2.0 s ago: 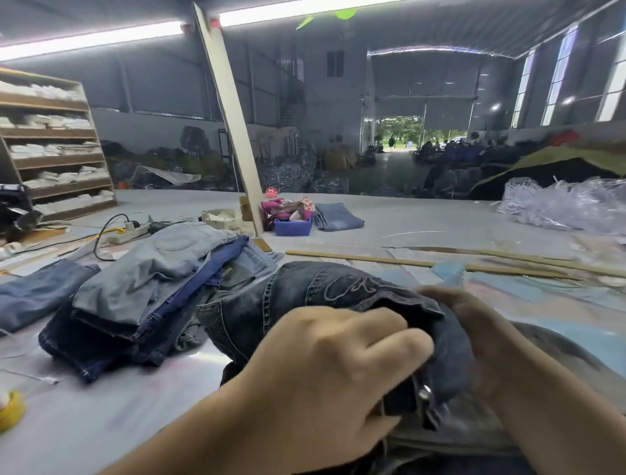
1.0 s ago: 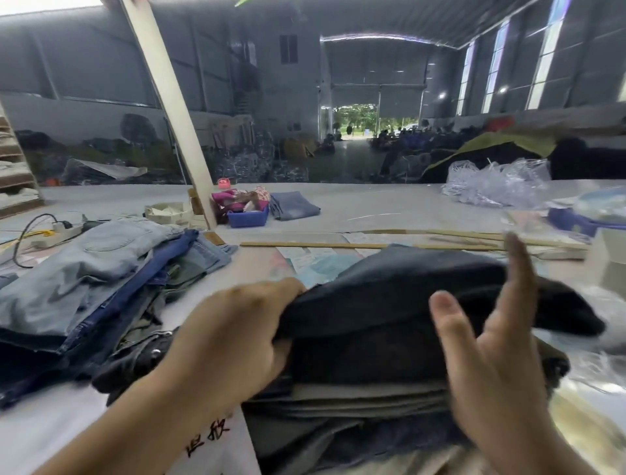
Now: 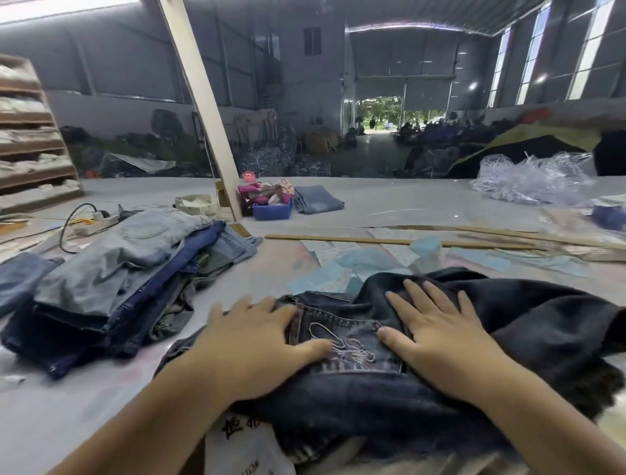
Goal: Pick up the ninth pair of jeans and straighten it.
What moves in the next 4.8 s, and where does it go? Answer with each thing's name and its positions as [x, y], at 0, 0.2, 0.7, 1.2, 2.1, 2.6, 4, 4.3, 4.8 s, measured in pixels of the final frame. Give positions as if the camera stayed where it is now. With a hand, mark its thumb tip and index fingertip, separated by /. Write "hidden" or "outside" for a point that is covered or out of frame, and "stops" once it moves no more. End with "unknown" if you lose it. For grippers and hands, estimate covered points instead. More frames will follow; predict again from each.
dark studded jeans with embroidered pocket: [391, 367] [395, 363] [371, 357] [355, 346] [316, 350] [321, 358] [384, 344] [395, 343] [383, 350]
left hand: [334, 340]/[300, 301] [290, 328]/[270, 308] [218, 331]/[189, 349] [243, 273]/[234, 275] [235, 319]/[233, 338] [296, 378]/[282, 328] [322, 226]/[317, 264] [313, 289]/[309, 268] [303, 248]/[324, 280]
right hand: [377, 323]/[384, 284] [382, 329]/[386, 284] [368, 323]/[374, 277] [245, 265]/[268, 312] [300, 337]/[267, 334] [319, 296]/[301, 299] [441, 329]/[418, 293] [412, 355]/[407, 307] [363, 393]/[381, 319]

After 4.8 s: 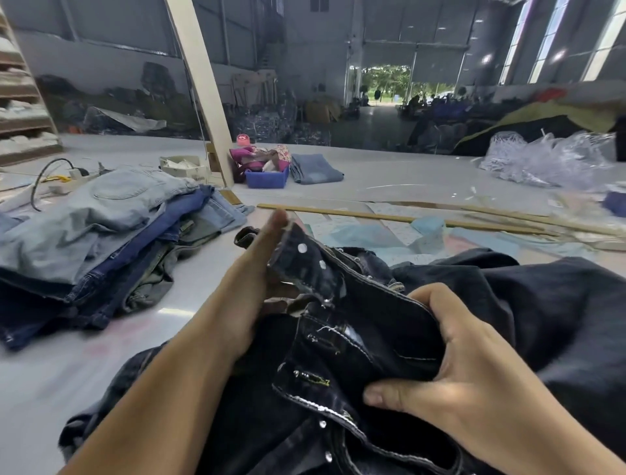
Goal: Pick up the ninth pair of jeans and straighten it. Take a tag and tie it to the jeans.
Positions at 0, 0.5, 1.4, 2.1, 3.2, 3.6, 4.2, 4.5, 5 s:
dark studded jeans with embroidered pocket: [391, 353] [371, 356] [346, 372] [334, 370] [342, 374] [396, 307] [442, 314] [401, 293] [401, 293]
blue backing strip with white labels: hidden hidden hidden hidden hidden [387, 260] [387, 260] [387, 260] [374, 279]
left hand: [296, 216]/[320, 258] [207, 301]/[227, 293] [213, 324]/[187, 304] [235, 286]/[232, 287] [233, 301]/[233, 282] [252, 299]/[267, 306] [389, 199]/[384, 203] [348, 273]/[347, 273] [340, 263]/[341, 259]
right hand: [365, 411]/[390, 311] [431, 273]/[418, 273] [247, 282]/[248, 260] [245, 290]/[255, 304] [265, 299]/[268, 313] [296, 303]/[265, 284] [393, 255]/[417, 284] [415, 216]/[418, 217] [394, 277]/[396, 277]

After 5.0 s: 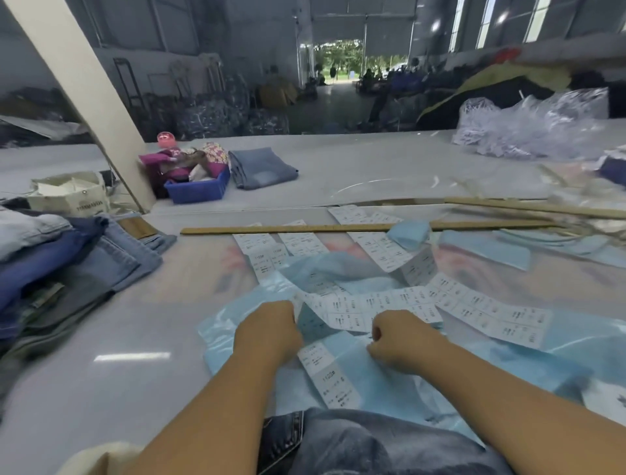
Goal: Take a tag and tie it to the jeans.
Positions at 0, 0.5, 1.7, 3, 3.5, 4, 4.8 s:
blue backing strip with white labels: [342, 372] [335, 381] [348, 340] [396, 370] [436, 388] stops
small printed size sticker: [337, 387] [337, 387] [329, 322] hidden hidden hidden outside
left hand: [290, 331]/[291, 326] [297, 348]/[284, 340] [307, 294]/[297, 287] [362, 345]/[362, 350] [458, 287]/[461, 261] outside [602, 462]/[568, 435]
right hand: [375, 344]/[377, 345] [350, 364]/[360, 359] [351, 335]/[350, 321] [396, 350]/[389, 339] [463, 327]/[466, 326] outside outside

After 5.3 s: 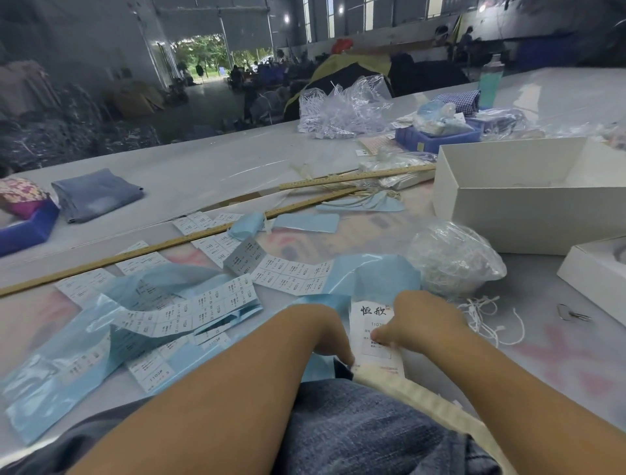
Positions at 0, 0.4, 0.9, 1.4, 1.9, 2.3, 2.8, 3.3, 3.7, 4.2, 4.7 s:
white hang tag with black calligraphy: [376, 341] [383, 341] [386, 334] [391, 338] [394, 324] [396, 321] [407, 314] [410, 309] [408, 320] [358, 291] hidden
small printed size sticker: [376, 340] hidden hidden hidden hidden hidden [409, 323] [411, 313] [407, 321] [359, 280] hidden
left hand: [357, 360]/[334, 346] [390, 340]/[360, 330] [412, 353]/[374, 341] [370, 333]/[374, 336] [378, 310]/[378, 304] [399, 306]/[400, 312] [408, 289]/[382, 290] [391, 275]/[383, 284] [389, 287]/[379, 290] [367, 213]/[379, 220] unknown
right hand: [371, 333]/[399, 322] [385, 329]/[409, 341] [458, 333]/[455, 337] [458, 338]/[449, 338] [459, 319]/[439, 312] [404, 278]/[404, 315] [404, 292]/[388, 295] [402, 282]/[398, 281] [413, 277]/[400, 289] [446, 243]/[427, 227] unknown

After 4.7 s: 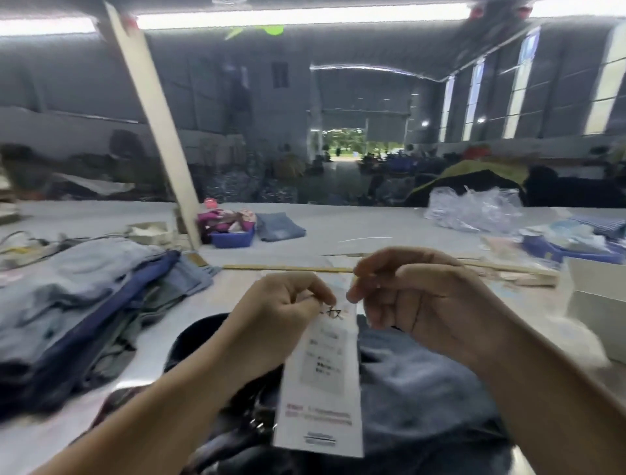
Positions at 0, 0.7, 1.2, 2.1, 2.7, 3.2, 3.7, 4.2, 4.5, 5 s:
dark studded jeans with embroidered pocket: [391, 397] [391, 397] [391, 397] [391, 397] [391, 397] [391, 397] [391, 397] [391, 397] [391, 397] [368, 406]
white hang tag with black calligraphy: [323, 377] [234, 433] outside outside outside outside [289, 473] [392, 351] [410, 443] [454, 462]
small printed size sticker: [325, 364] [229, 419] [201, 473] outside outside outside hidden hidden hidden hidden
thin white tag string: [349, 296] [212, 363] hidden hidden hidden [217, 405] [276, 378] [333, 351] [365, 336] hidden
left hand: [318, 299]/[339, 309] [212, 377]/[231, 355] [184, 410]/[201, 390] [180, 444]/[191, 421] [173, 439]/[201, 406] [214, 415]/[221, 401] [287, 372]/[283, 374] [339, 339]/[336, 350] [349, 318]/[349, 326] [338, 354]/[332, 357]
right hand: [388, 288]/[358, 278] [216, 336]/[210, 362] [199, 389]/[222, 415] [176, 446]/[208, 447] [196, 425]/[217, 441] [205, 426]/[229, 442] [274, 384]/[284, 378] [365, 312]/[352, 326] [337, 344]/[346, 343] [354, 337]/[355, 357]

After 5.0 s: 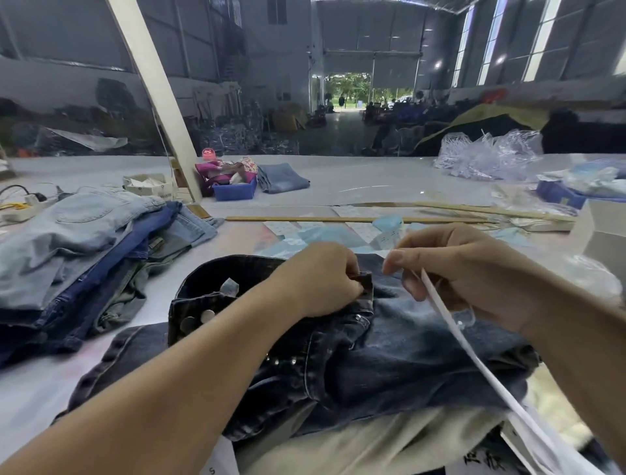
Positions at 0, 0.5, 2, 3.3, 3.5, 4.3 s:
dark studded jeans with embroidered pocket: [381, 343] [324, 342] [303, 354] [280, 366] [280, 370] [318, 363]
white hang tag with black calligraphy: [494, 377] [413, 358] [286, 295] [279, 342] [285, 334] [286, 335]
thin white tag string: hidden hidden hidden [175, 323] [180, 314] [228, 317]
left hand: [364, 284]/[357, 288] [242, 257]/[238, 262] [154, 334]/[168, 321] [106, 331]/[106, 333] [133, 292]/[129, 309] [221, 285]/[230, 278]
right hand: [387, 262]/[388, 281] [283, 256]/[284, 278] [153, 339]/[161, 345] [194, 302]/[169, 308] [221, 301]/[185, 311] [239, 321]/[241, 301]

